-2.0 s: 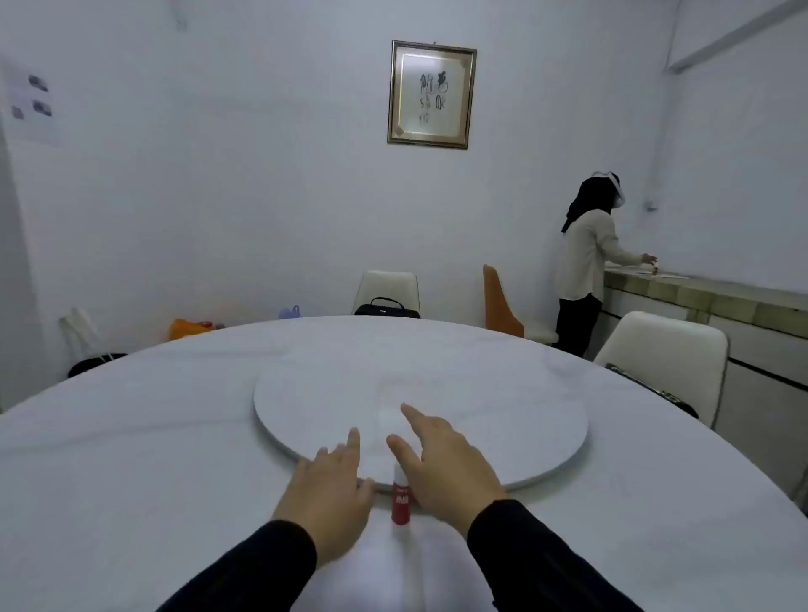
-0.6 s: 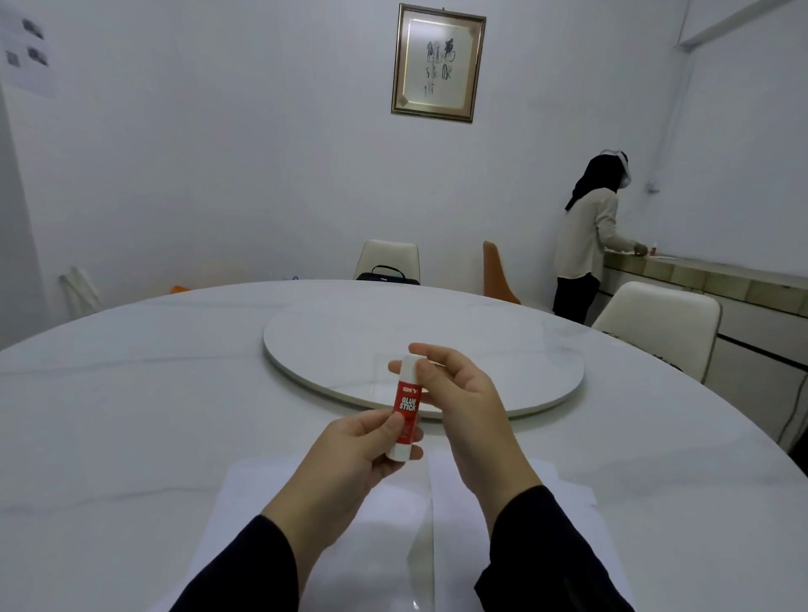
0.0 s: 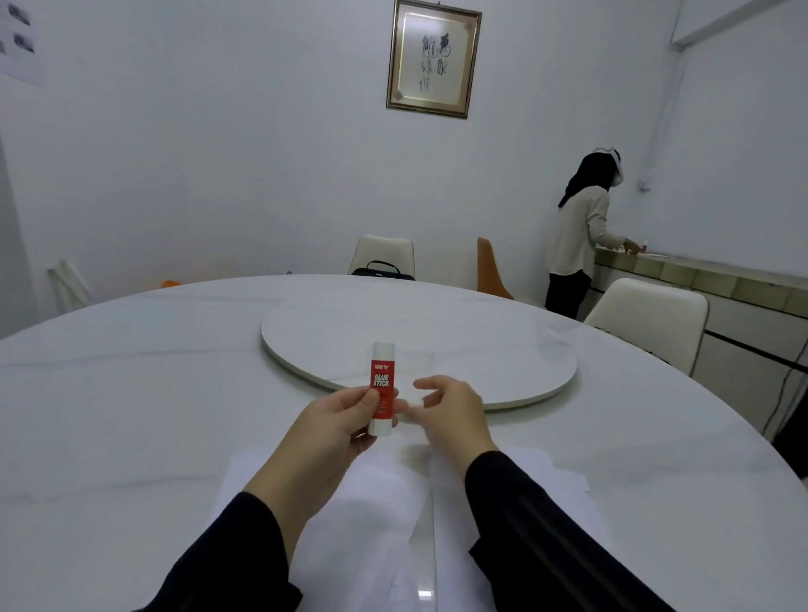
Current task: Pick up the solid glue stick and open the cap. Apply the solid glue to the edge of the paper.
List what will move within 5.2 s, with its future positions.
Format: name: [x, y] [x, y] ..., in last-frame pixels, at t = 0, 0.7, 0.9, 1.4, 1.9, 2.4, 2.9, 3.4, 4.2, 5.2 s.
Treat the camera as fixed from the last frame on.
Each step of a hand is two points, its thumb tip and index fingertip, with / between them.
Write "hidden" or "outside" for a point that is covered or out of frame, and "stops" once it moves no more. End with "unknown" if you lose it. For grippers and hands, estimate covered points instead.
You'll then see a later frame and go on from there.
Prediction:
red and white glue stick: [381, 389] [382, 375] [395, 377] [411, 374] [417, 380] [412, 380] [411, 382] [448, 384] [508, 404] [426, 430]
white paper sheet: [335, 524] [335, 524] [335, 524] [335, 524] [335, 524] [335, 524] [335, 524] [335, 524] [319, 509] [340, 516]
left hand: [378, 392]/[401, 392] [382, 382]/[394, 372] [394, 379]/[406, 371] [410, 379]/[422, 373] [416, 382]/[429, 375] [414, 383]/[427, 376] [410, 385]/[422, 378] [377, 416]/[331, 406] [279, 403]/[294, 403] [388, 488]/[389, 444]
right hand: [404, 404]/[413, 383] [381, 405]/[402, 414] [383, 414]/[391, 416] [420, 409]/[394, 435] [438, 401]/[403, 441] [430, 401]/[394, 446] [426, 406]/[391, 430] [476, 389]/[461, 389] [532, 404]/[513, 409] [431, 421]/[419, 431]

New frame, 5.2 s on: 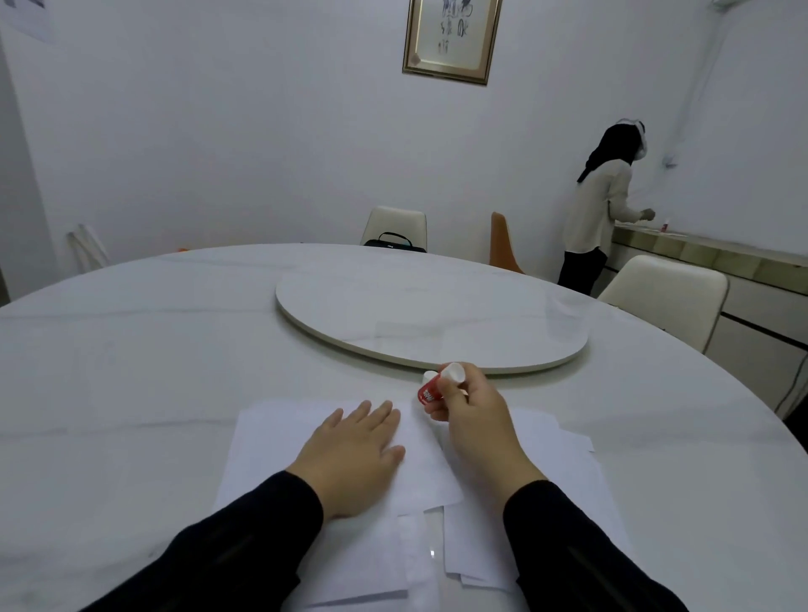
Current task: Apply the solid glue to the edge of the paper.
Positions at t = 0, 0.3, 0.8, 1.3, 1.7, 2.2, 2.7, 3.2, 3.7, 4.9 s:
red and white glue stick: [437, 386] [424, 390] [450, 446] [524, 426] [507, 412] [396, 376] [399, 401] [413, 487] [511, 442] [416, 441]
white paper sheet: [353, 457] [345, 461] [345, 461] [321, 468] [329, 490] [347, 490] [347, 490] [347, 490] [322, 491] [309, 485]
left hand: [398, 439]/[400, 400] [399, 439]/[401, 399] [399, 440]/[398, 402] [346, 428]/[344, 408] [365, 443]/[358, 411] [375, 445]/[368, 401] [375, 445]/[369, 402] [376, 447]/[368, 405] [342, 464]/[353, 421] [387, 477]/[390, 423]
right hand: [442, 378]/[430, 387] [431, 384]/[418, 389] [455, 415]/[448, 433] [559, 402]/[530, 413] [536, 380]/[512, 405] [399, 363]/[398, 368] [398, 397]/[401, 402] [408, 475]/[412, 478] [523, 422]/[522, 433] [413, 433]/[418, 439]

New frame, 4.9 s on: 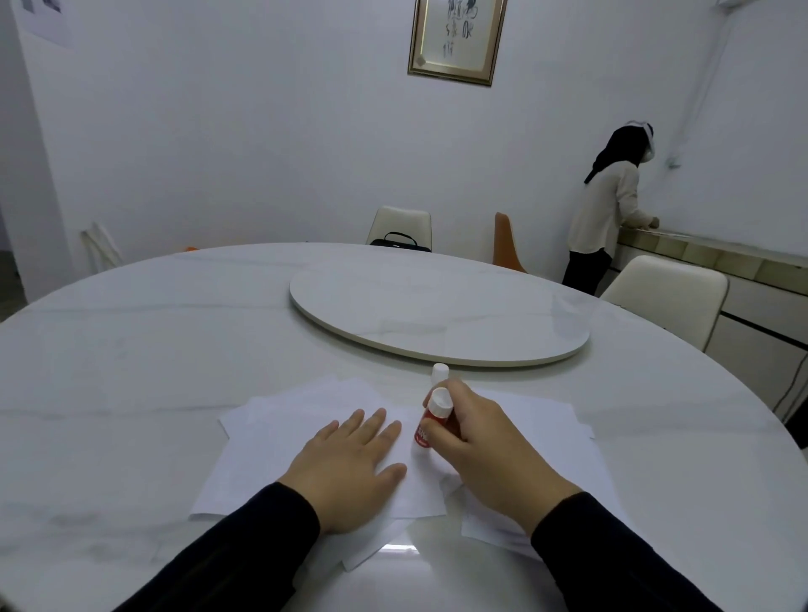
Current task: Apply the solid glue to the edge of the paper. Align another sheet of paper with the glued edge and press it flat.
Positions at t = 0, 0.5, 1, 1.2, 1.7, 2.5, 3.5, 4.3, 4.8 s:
red and white glue stick: [431, 421] [518, 433] [532, 422] [518, 440] [392, 371] [445, 506] [416, 333] [448, 373] [448, 373]
white paper sheet: [331, 463] [328, 461] [331, 489] [335, 487] [349, 489] [349, 489] [349, 489] [343, 460] [358, 458]
white paper sheet: [530, 454] [530, 454] [530, 454] [530, 454] [530, 454] [530, 454] [530, 454] [584, 466] [595, 391]
left hand: [402, 456]/[403, 409] [396, 454]/[388, 411] [370, 451]/[356, 423] [382, 453]/[384, 408] [380, 448]/[377, 400] [380, 449]/[376, 401] [386, 449]/[388, 397] [415, 463]/[425, 418] [390, 489]/[439, 451]
right hand: [427, 415]/[432, 421] [489, 415]/[490, 423] [507, 406]/[502, 412] [509, 416]/[507, 431] [393, 369]/[394, 374] [420, 478]/[418, 474] [412, 371]/[421, 357] [580, 439]/[596, 410] [648, 378]/[643, 382]

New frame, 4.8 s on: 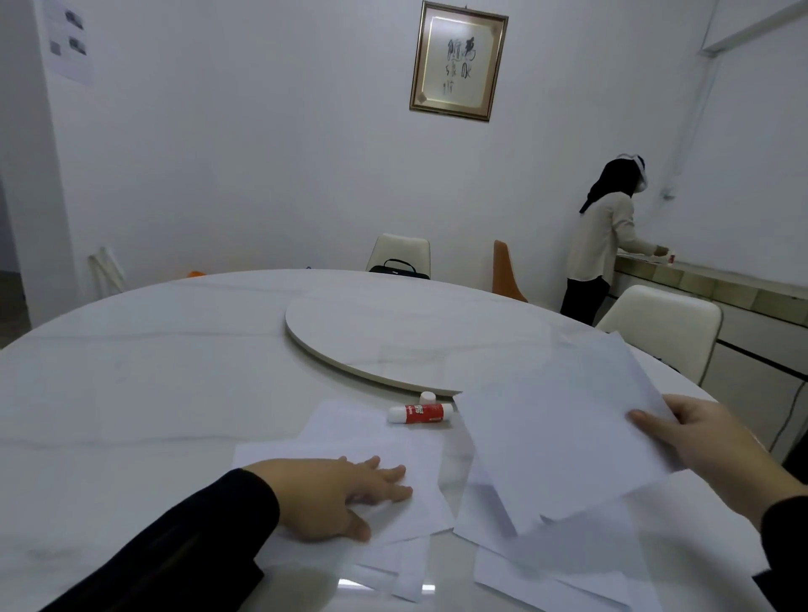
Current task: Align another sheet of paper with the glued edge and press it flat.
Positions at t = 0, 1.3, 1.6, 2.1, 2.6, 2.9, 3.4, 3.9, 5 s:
red and white glue stick: [420, 413] [420, 413] [420, 413] [420, 413] [420, 413] [420, 413] [420, 413] [420, 413] [449, 391]
white paper sheet: [341, 492] [313, 551] [313, 551] hidden hidden hidden hidden hidden hidden
white paper sheet: [568, 429] [322, 477] [320, 483] [320, 487] [321, 488] [327, 496] stops
left hand: [369, 526]/[420, 486] [226, 479]/[221, 476] [224, 489]/[218, 486] [225, 498]/[219, 494] [223, 500]/[221, 498] [230, 467]/[230, 439] [321, 467]/[318, 422] [322, 468]/[294, 420] [309, 454]/[282, 412]
right hand: [628, 414]/[623, 418] [401, 465]/[413, 477] [401, 473]/[420, 488] [403, 479]/[417, 486] [400, 477]/[412, 481] [402, 441]/[429, 400] [353, 471]/[367, 427] [367, 472]/[392, 432] [458, 389]/[459, 398]

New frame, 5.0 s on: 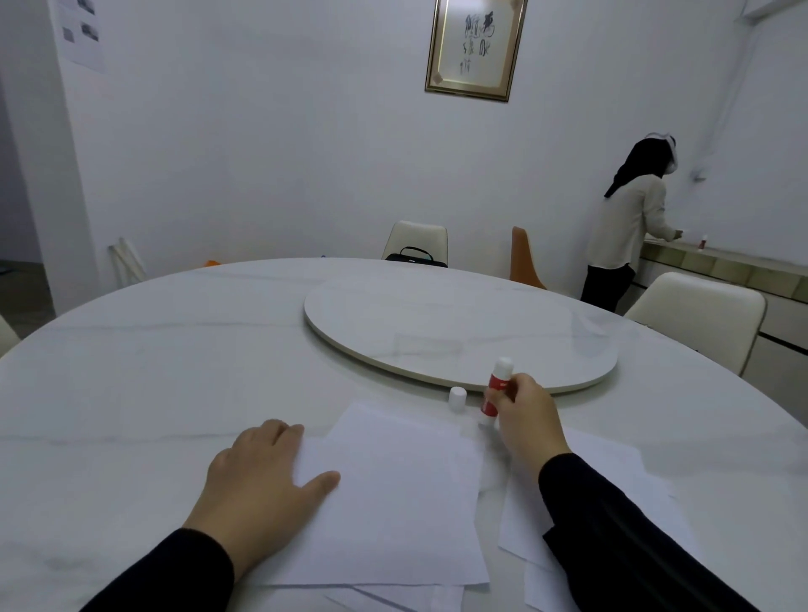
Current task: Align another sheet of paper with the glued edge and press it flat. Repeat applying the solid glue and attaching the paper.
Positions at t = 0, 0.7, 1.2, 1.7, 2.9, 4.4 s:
red and white glue stick: [496, 391] [499, 392] [505, 393] [502, 391] [472, 394] [519, 419]
white paper sheet: [366, 509] [353, 493] [377, 345] [407, 350] stops
white paper sheet: hidden hidden [371, 477] [371, 477] [330, 487] [328, 504]
left hand: [338, 455]/[307, 408] [290, 424]/[284, 436] [308, 338]/[312, 342] [363, 357]/[361, 356] [394, 482]/[402, 429] [389, 488]/[335, 431]
right hand: [494, 385]/[495, 394] [485, 393]/[507, 382] [533, 352]/[510, 391] [504, 380]/[524, 384] [470, 375]/[472, 375] [549, 388]/[521, 397]

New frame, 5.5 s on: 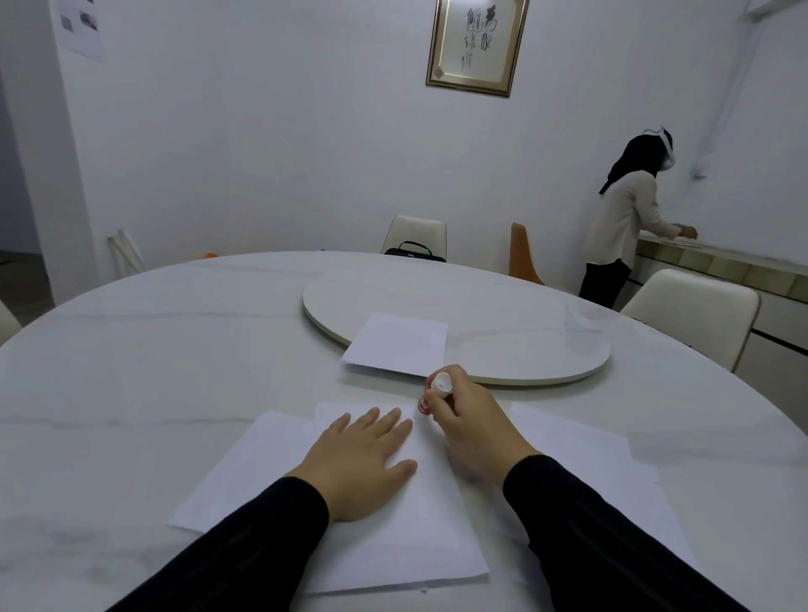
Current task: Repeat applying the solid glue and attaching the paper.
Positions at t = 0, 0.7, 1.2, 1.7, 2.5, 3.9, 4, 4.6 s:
red and white glue stick: [433, 395] [529, 488] [572, 432] [450, 406] [524, 448] [400, 409] [412, 428] [532, 412]
white paper sheet: [385, 498] [382, 499] [359, 498] [348, 494] [341, 497] [365, 506] stops
left hand: [413, 455]/[413, 409] [424, 480]/[425, 424] [395, 463]/[414, 419] [417, 484]/[420, 427] [410, 489]/[423, 436] [374, 444]/[369, 404] stops
right hand: [431, 390]/[429, 395] [536, 451]/[522, 467] [594, 408]/[570, 414] [447, 399]/[442, 401] [532, 423]/[522, 436] [398, 404]/[392, 404] [412, 420]/[405, 423] [544, 408]/[538, 410]

